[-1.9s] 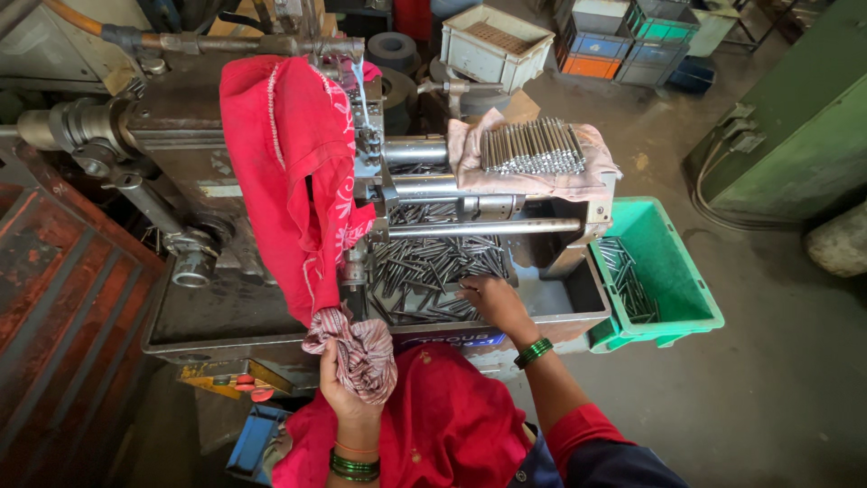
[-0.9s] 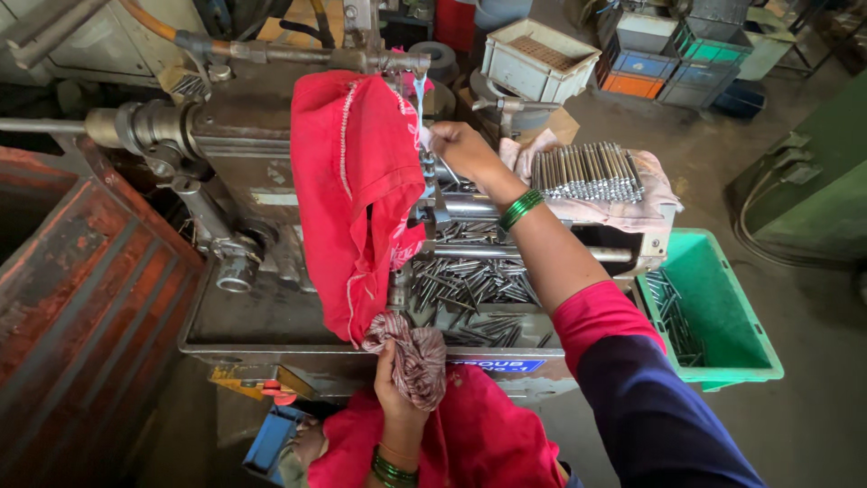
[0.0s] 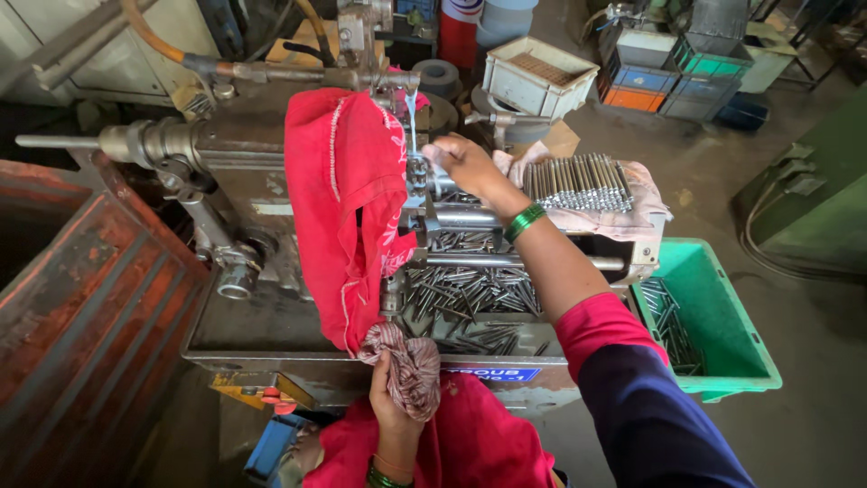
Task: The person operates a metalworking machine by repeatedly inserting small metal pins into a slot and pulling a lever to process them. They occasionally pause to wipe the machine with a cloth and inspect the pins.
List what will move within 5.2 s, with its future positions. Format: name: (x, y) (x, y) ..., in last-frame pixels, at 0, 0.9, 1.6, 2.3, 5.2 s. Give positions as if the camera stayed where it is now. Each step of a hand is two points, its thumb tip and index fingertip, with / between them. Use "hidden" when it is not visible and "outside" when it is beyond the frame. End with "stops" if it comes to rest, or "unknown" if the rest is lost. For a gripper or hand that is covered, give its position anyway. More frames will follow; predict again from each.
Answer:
pink and white striped cloth: (406, 367) (401, 366) (407, 364) (401, 374) (261, 335)
left hand: (381, 354)/(408, 339) (371, 359)/(397, 341) (378, 355)/(405, 340) (373, 368)/(402, 356) unknown
right hand: (426, 151)/(433, 166) (442, 149)/(431, 149) (458, 159)/(419, 151) (456, 164)/(419, 154) (452, 175)/(416, 161)

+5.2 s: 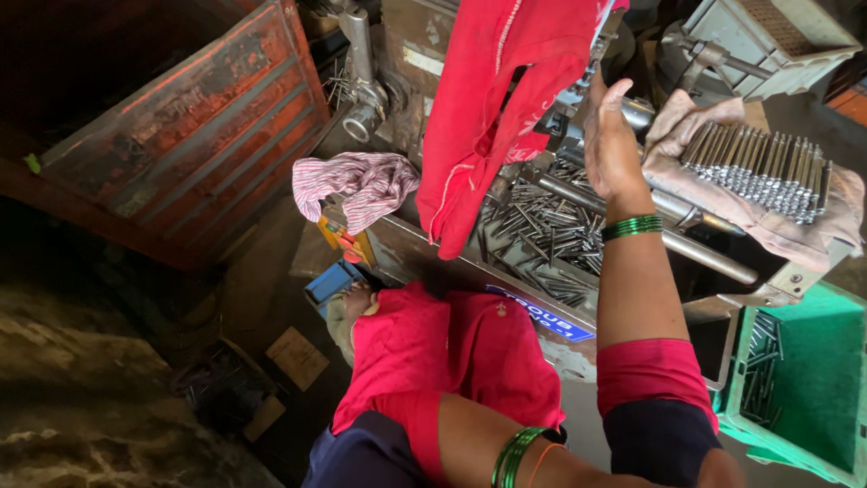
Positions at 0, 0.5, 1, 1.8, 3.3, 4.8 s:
pink and white striped cloth: (358, 184) (358, 184) (358, 184) (358, 184) (491, 272) (451, 254)
right hand: (629, 84)/(588, 61) (628, 79)/(592, 71) (629, 83)/(592, 63) (639, 83)/(597, 61) (860, 167)/(865, 169) (569, 269)/(567, 261)

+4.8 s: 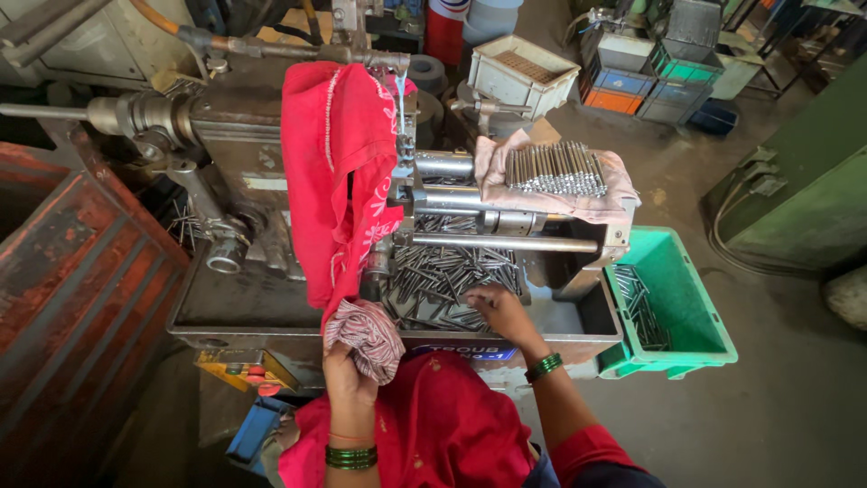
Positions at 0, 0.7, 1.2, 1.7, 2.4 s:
pink and white striped cloth: (366, 338) (339, 342) (358, 336) (379, 347) (365, 343)
left hand: (356, 329)/(359, 307) (328, 338)/(320, 316) (351, 330)/(349, 308) (363, 327)/(362, 313) (352, 326)/(347, 310)

